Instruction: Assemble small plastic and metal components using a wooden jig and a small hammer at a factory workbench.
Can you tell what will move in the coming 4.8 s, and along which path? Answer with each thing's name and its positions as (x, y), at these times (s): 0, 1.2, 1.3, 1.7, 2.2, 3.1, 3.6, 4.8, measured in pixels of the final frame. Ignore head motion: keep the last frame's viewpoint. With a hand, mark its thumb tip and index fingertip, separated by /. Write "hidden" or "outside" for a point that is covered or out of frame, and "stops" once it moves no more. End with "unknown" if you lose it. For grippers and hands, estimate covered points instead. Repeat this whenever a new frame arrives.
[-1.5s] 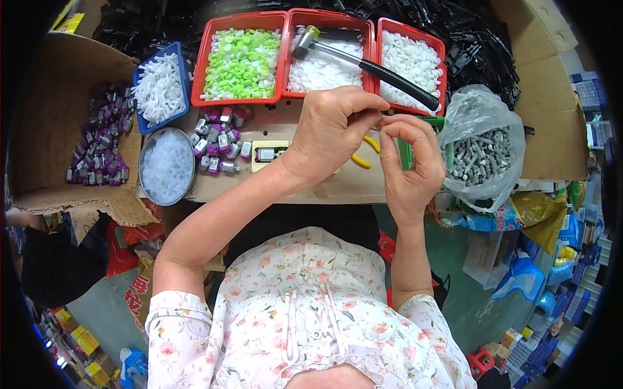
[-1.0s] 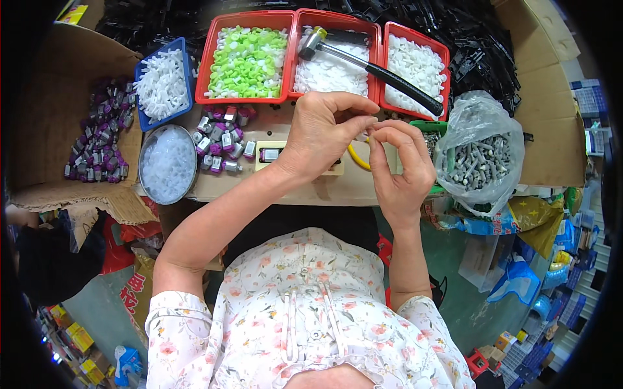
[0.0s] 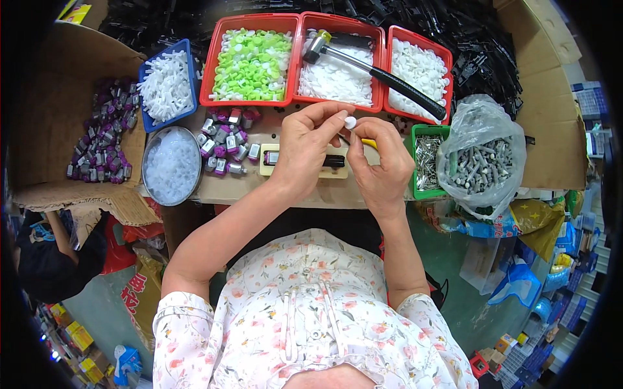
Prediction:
small white plastic gear: (349, 123) (325, 145) (326, 147) (335, 150) (330, 148) (329, 154) (333, 165) (304, 161)
thin metal pin: hidden (334, 149) (336, 143) hidden hidden hidden (335, 168) hidden
left hand: (345, 117)/(352, 110) (317, 141)/(331, 96) (320, 144)/(328, 95) (329, 143)/(336, 100) (319, 137)/(329, 117) (319, 147)/(320, 118) (329, 163)/(328, 117) (294, 188)/(304, 170)
right hand: (353, 139)/(358, 131) (344, 156)/(343, 146) (345, 157)/(344, 147) (344, 161)/(345, 153) (344, 156)/(345, 147) (335, 163)/(339, 151) (341, 168)/(342, 157) (319, 162)/(318, 157)

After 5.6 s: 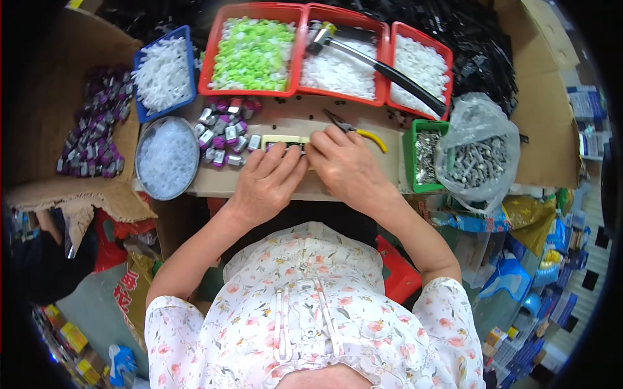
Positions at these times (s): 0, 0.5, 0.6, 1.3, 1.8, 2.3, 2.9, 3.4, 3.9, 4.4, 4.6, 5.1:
grey plastic lever piece: hidden hidden hidden hidden hidden hidden (447, 146) (440, 148) (365, 157) (328, 158) (327, 157) (322, 163)
white plastic stem: hidden hidden hidden hidden hidden (164, 79) hidden hidden (218, 147) (298, 155) (295, 157) (300, 160)
left hand: (288, 176)/(300, 158) (296, 170)/(301, 155) (296, 174)/(300, 158) (170, 83)/(171, 71) (180, 74)/(178, 66) (154, 61)/(157, 58) (165, 148)/(165, 141) (177, 159)/(178, 146) (204, 153)/(203, 138) (280, 161)/(280, 146) (277, 158)/(279, 144) (294, 160)/(294, 149)
right hand: (323, 167)/(312, 150) (453, 168)/(455, 161) (454, 176)/(457, 170) (475, 170)/(477, 168) (487, 167)/(488, 166) (479, 163)/(481, 163) (456, 150)/(457, 149) (451, 151)/(453, 149) (380, 160)/(381, 151) (344, 165)/(349, 157) (343, 164)/(351, 155) (340, 178)/(340, 161)

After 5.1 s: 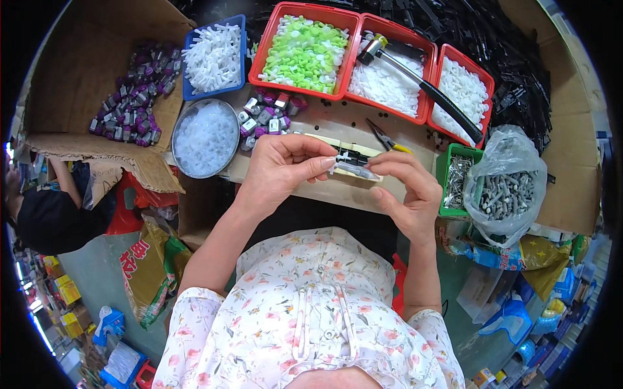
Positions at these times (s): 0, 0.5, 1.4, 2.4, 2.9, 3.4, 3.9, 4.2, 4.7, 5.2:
grey plastic lever piece: (358, 170) (360, 176) (344, 163) (367, 172) (371, 171) (376, 165) (367, 163) stops
white plastic stem: (337, 164) (337, 167) (284, 147) (343, 169) (353, 162) (355, 158) (347, 154) stops
left hand: (331, 163)/(333, 152) (322, 166)/(326, 157) (267, 148)/(268, 137) (334, 172)/(339, 151) (346, 166)/(348, 156) (341, 174)/(346, 157) (338, 177)/(346, 162) (337, 176)/(346, 163) (331, 175)/(335, 162) (328, 171)/(333, 159)
right hand: (372, 188)/(376, 171) (361, 192)/(364, 172) (351, 180)/(356, 157) (374, 188)/(377, 165) (378, 186)/(381, 164) (385, 180)/(390, 161) (374, 176)/(377, 158) (376, 177)/(379, 155) (402, 160)/(405, 143) (506, 95)/(500, 78)

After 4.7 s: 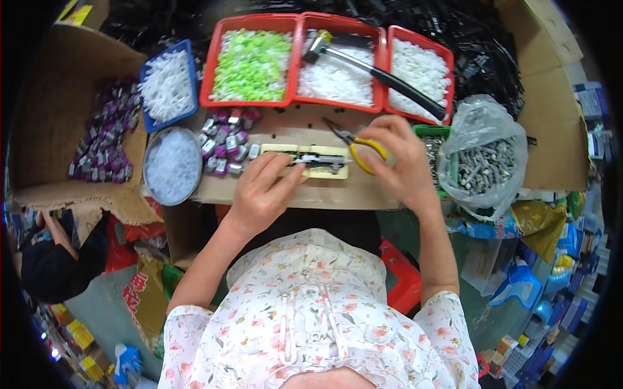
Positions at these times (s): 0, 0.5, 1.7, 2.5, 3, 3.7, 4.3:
small hammer with black grip: (374, 72) (374, 72) (374, 72) (374, 72) (374, 71) (389, 182) (382, 191)
black plastic housing cover: hidden hidden (302, 145) (293, 159) (306, 160) stops
left hand: (297, 180)/(298, 167) (293, 176)/(295, 164) (283, 152)/(283, 123) (266, 157)/(263, 137) (303, 177)/(307, 159) (304, 171)/(309, 158) (303, 171)/(310, 160)
right hand: (366, 153)/(365, 135) (470, 67)/(460, 51) (324, 162)/(322, 131) (318, 168)/(317, 148) (376, 102)/(377, 76) (391, 189)/(389, 178) (382, 198)/(380, 178)

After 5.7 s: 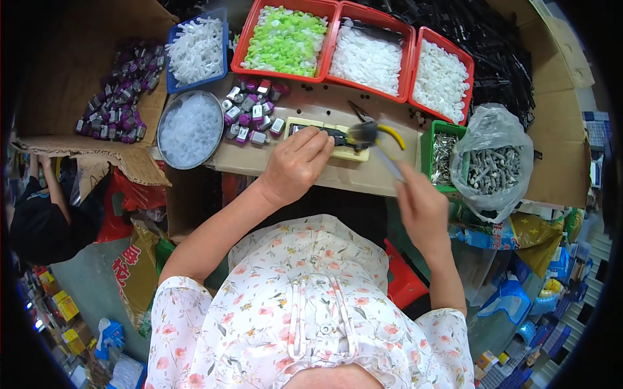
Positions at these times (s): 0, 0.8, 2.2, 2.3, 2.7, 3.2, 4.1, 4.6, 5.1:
small hammer with black grip: (400, 178) (386, 162) (411, 176) (404, 173) (386, 171) (432, 172) (394, 89) stops
left hand: (319, 154)/(330, 140) (325, 163)/(337, 144) (310, 160)/(315, 146) (307, 157)/(311, 143) (310, 159)/(312, 145) (310, 155)/(314, 146) (281, 163)/(285, 155) (171, 204)/(166, 200) (153, 214)/(145, 212)
right hand: (400, 184)/(401, 163) (386, 172)/(385, 150) (403, 179)/(408, 157) (392, 174)/(396, 153) (385, 176)/(385, 159) (415, 173)/(420, 155) (373, 190)/(372, 182) (368, 216)/(356, 204) (382, 207)/(375, 200)

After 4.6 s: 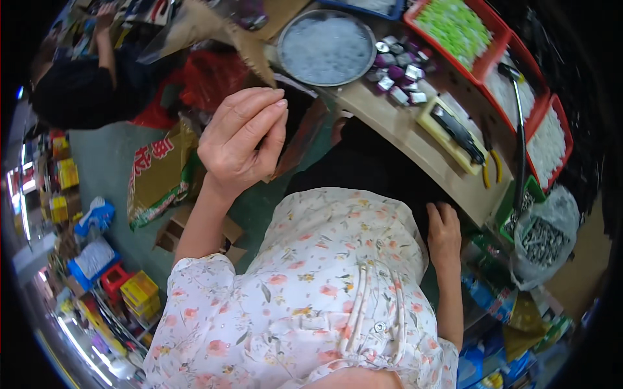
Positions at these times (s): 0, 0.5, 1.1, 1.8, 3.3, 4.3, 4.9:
black plastic housing cover: (458, 133) (458, 133) (458, 133) (467, 147) (451, 124) (453, 116) (445, 117)
left hand: (277, 109)/(280, 100) (236, 110)/(231, 103) (235, 100)/(234, 93) (452, 149)/(467, 137) (449, 115)/(457, 106) (451, 103)/(454, 96) (438, 109)/(447, 101)
right hand: (433, 222)/(430, 206) (448, 222)/(447, 212) (504, 194)/(506, 187) (495, 152)/(497, 138) (497, 209)/(512, 218) (529, 195)/(532, 185) (527, 174)/(523, 177)

